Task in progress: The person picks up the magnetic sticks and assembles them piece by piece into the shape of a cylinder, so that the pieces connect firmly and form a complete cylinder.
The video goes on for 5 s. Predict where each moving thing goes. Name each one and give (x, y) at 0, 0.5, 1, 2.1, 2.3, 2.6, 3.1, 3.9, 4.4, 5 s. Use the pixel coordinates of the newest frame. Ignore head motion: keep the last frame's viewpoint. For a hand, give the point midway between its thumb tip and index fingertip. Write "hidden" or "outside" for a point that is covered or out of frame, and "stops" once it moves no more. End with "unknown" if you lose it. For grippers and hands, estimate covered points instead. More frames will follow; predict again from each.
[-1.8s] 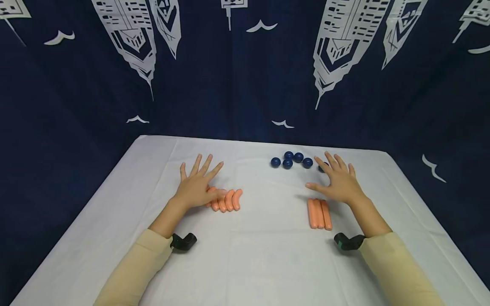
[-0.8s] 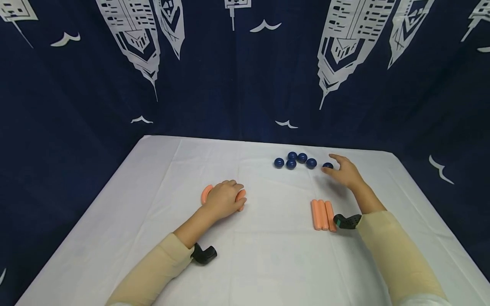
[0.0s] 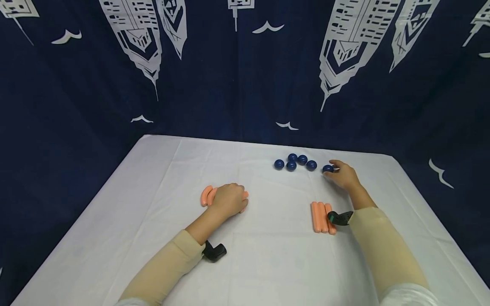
curved salmon magnetic stick: (244, 196) (246, 197) (247, 197) (250, 192) (251, 192) (253, 190) (257, 188) (263, 190) stops
dark blue magnetic ball: (328, 170) (328, 171) (329, 170) (322, 170) (318, 172) (310, 176) (297, 180) (282, 187) (276, 189) (278, 193)
left hand: (246, 201) (248, 199) (249, 199) (255, 194) (255, 194) (258, 192) (262, 190) (269, 192) stops
right hand: (333, 167) (332, 170) (333, 169) (325, 170) (321, 172) (313, 175) (300, 181) (285, 187) (279, 189) (281, 193)

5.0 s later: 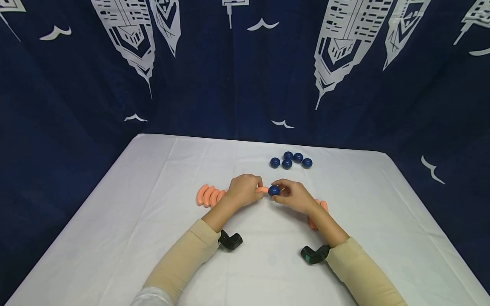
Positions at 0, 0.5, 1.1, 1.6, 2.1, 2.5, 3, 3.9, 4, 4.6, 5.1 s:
curved salmon magnetic stick: hidden hidden hidden (228, 205) (228, 205) (228, 205) (230, 202) (238, 201) (240, 200) (257, 208) (264, 211)
left hand: (266, 191) (269, 193) (270, 192) (253, 189) (237, 191) (234, 196) (237, 199) (245, 203) (247, 203) (263, 211) (269, 215)
right hand: (277, 191) (280, 199) stops

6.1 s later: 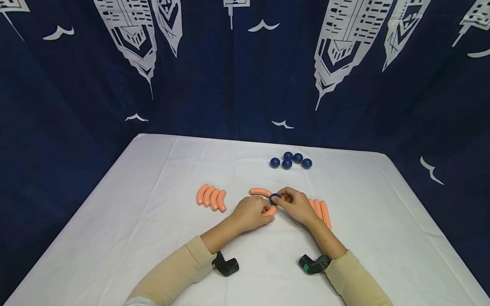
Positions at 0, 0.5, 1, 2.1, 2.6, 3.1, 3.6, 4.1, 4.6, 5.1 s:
curved salmon magnetic stick: (261, 192) (260, 191) (264, 193) (263, 202) (261, 220) (258, 222) (264, 221) (270, 222) (270, 222) (269, 218)
curved salmon magnetic stick: (270, 212) (270, 212) (268, 215) (285, 210) (283, 207) (281, 206) (277, 199) (278, 197) (277, 198) (273, 194)
dark blue magnetic ball: (275, 198) (275, 198) (275, 199) (273, 197) (269, 201) (267, 202) (261, 200) (262, 202) (261, 203) (257, 200)
left hand: (274, 218) (276, 216) (272, 195) (267, 202) (271, 199) (273, 199) (271, 199) (273, 202) (273, 202) (270, 199)

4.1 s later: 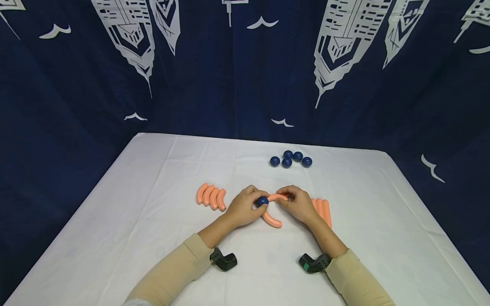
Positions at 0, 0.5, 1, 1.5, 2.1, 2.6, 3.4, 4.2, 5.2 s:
dark blue magnetic ball: (307, 162) (307, 162) (307, 162) (307, 162) (306, 163) (306, 162) (311, 160) (307, 167) (291, 183)
right hand: (282, 196) (282, 195) (299, 177) (311, 165) (314, 161) (312, 163) (316, 161) (310, 168) (294, 184)

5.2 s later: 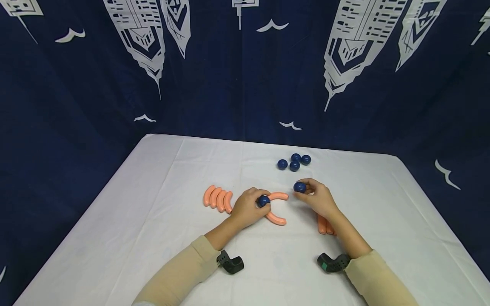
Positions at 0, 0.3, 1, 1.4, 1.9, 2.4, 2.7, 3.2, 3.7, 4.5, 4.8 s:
dark blue magnetic ball: (299, 187) (298, 191) (295, 199) (294, 199) (294, 200) stops
right hand: (302, 188) (299, 191) (296, 200) (295, 201) (295, 201) (293, 199) (293, 199) (292, 199) (293, 197) (302, 171) (301, 165)

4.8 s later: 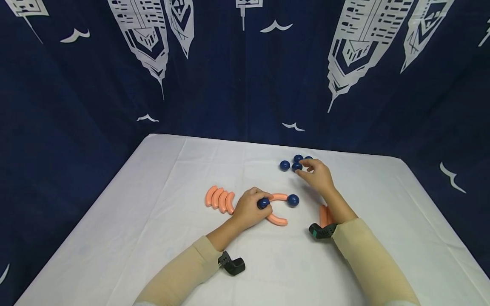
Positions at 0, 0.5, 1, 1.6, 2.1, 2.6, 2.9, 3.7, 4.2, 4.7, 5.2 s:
dark blue magnetic ball: (296, 167) (297, 167) (297, 171) (299, 170) (300, 175) (299, 180) (299, 185) (297, 210) (294, 219) stops
right hand: (304, 167) (301, 167) (300, 170) (303, 170) (304, 175) (303, 180) (303, 185) (300, 211) (296, 220) unknown

